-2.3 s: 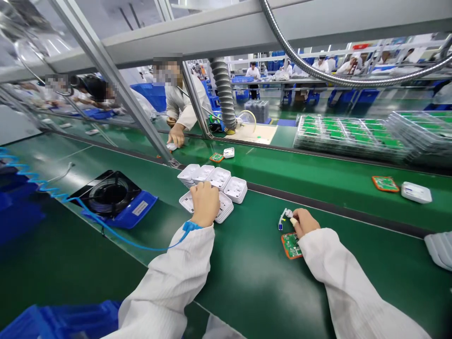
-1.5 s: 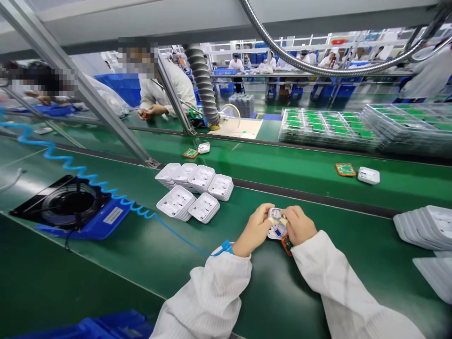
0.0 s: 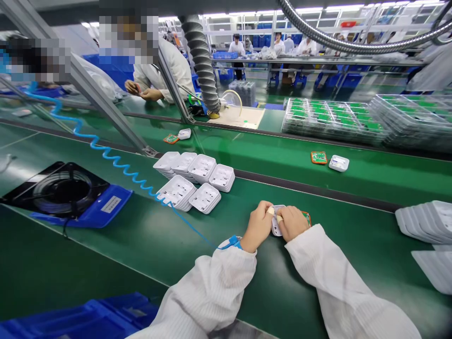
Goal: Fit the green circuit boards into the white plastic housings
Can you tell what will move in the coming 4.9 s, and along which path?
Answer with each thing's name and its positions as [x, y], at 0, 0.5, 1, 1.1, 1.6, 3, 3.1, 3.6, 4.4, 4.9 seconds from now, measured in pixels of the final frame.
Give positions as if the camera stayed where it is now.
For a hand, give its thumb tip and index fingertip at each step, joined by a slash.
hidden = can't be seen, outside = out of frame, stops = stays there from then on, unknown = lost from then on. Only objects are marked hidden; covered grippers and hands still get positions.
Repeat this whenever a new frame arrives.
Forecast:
green circuit board in orange frame: [306, 218] [304, 220] [297, 211] [297, 212] hidden [295, 242] [295, 242] [295, 251] [303, 192] [287, 152]
white plastic housing: [278, 220] [276, 222] [278, 217] [279, 219] [283, 224] [277, 222] [275, 222] [280, 227] [298, 167] [296, 141]
stack of white housings: hidden hidden outside outside outside outside outside outside outside [369, 166]
left hand: [270, 209]/[274, 209] [269, 212]/[273, 211] [267, 208]/[271, 205] [268, 209]/[272, 205] [272, 214]/[282, 209] [267, 205]/[272, 204] [265, 205]/[271, 203] [273, 212]/[280, 212] [271, 205]/[270, 196] [277, 213]/[280, 204]
right hand: [283, 219]/[278, 219] [279, 223]/[275, 223] [283, 223]/[282, 221] [284, 224]/[282, 222] [285, 227]/[284, 213] [286, 220]/[283, 219] [288, 218]/[284, 219] [278, 231]/[275, 215] [298, 180]/[300, 176] [365, 174]/[382, 161]

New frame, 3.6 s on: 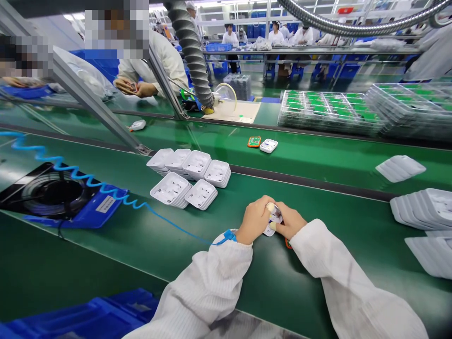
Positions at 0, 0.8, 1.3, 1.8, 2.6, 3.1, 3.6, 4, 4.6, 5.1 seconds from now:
green circuit board in orange frame: [288, 242] [293, 186] [207, 141] stops
white plastic housing: [273, 219] [289, 161] [218, 131] stops
stack of white housings: [400, 169] [400, 169] [363, 158] [355, 156] [248, 185] [232, 177] stops
small stack of white housings: hidden hidden hidden hidden [327, 162] [327, 162] [307, 158] [268, 202] [220, 168] [215, 170]
left hand: [269, 206]/[276, 205] [267, 199]/[266, 190] [274, 206]/[277, 197] [273, 207]/[277, 197] [250, 192]/[245, 184] [234, 193]/[231, 189] [258, 206]/[257, 198] [257, 204]/[263, 195] [258, 218]/[258, 198] [255, 215]/[257, 197]
right hand: [275, 224]/[271, 209] [294, 173]/[296, 169] [361, 165]/[378, 151] [351, 165]/[368, 150] [254, 185]/[252, 178] [246, 172]/[247, 166] [307, 163]/[316, 156] [266, 197]/[262, 201] [229, 159]/[226, 159] [226, 161]/[228, 159]

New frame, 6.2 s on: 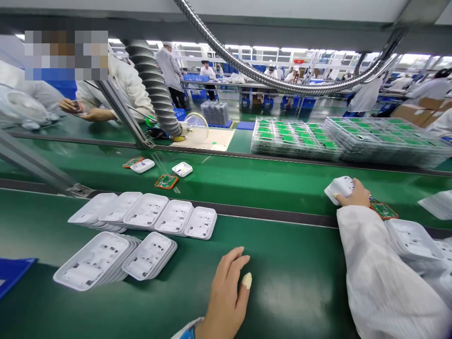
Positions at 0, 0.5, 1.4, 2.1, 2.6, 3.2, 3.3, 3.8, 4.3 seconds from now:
stack of white housings: [340, 189] [266, 242] [164, 250] [196, 222] [202, 217] stops
small stack of white housings: hidden [322, 196] [322, 196] [322, 196] [290, 188] [256, 251] [249, 273] [133, 269] [144, 259]
left hand: [244, 276]/[249, 259] [243, 282]/[237, 246] [185, 254]/[189, 234] [211, 269]/[210, 248] [219, 273]/[221, 254] [225, 281]/[222, 241] [224, 289]/[230, 255] [113, 279]/[105, 270] [127, 264]/[109, 258]
right hand: [337, 194]/[355, 180] [278, 245]/[273, 216] [205, 223]/[209, 213] [209, 207]/[211, 208] [264, 188]/[275, 177] [249, 256]/[242, 244] [242, 274]/[231, 267] [247, 265]/[244, 253] [253, 257]/[251, 249]

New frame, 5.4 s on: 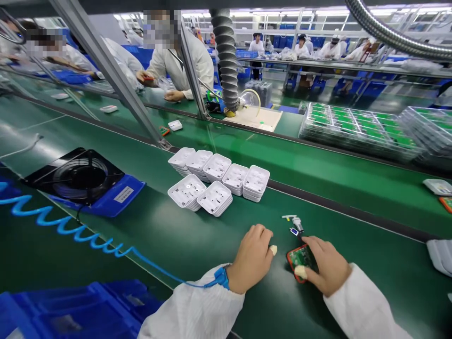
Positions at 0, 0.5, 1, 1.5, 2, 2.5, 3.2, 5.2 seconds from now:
green circuit board in orange frame: [300, 261] [306, 275] [328, 279] [314, 282] [308, 274] [302, 267] [296, 274] [317, 289]
left hand: [269, 246]/[274, 240] [268, 247]/[269, 245] [311, 295]/[316, 282] [276, 279]/[284, 286] [286, 244]/[286, 241] [290, 236]/[291, 235] [291, 235]/[295, 242] [265, 197]/[269, 195]
right hand: [302, 258]/[302, 237] [296, 221]/[296, 219] [293, 225]/[294, 225] [284, 222]/[283, 220] [286, 219]/[287, 219] [308, 232]/[302, 230] [305, 240]/[297, 239] [307, 240]/[300, 233]

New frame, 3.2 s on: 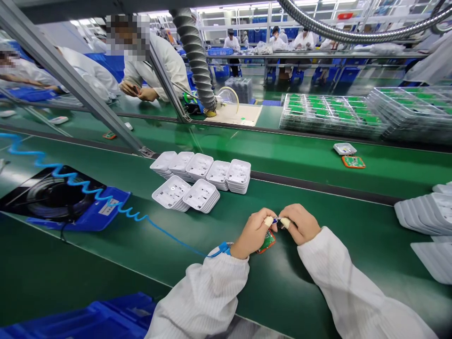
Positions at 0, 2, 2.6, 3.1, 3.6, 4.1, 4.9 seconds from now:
green circuit board in orange frame: [266, 242] [283, 245] [292, 244] [293, 251] [305, 223] [305, 221] [291, 212]
white plastic housing: hidden [260, 194] [280, 224] [278, 231] [276, 223] [277, 223] [273, 218]
left hand: [273, 217]/[278, 222] [246, 186]/[251, 185] [273, 222]/[279, 205] [271, 219]/[276, 216] [270, 211]/[274, 212] [269, 213]/[274, 210] [265, 211]/[269, 203]

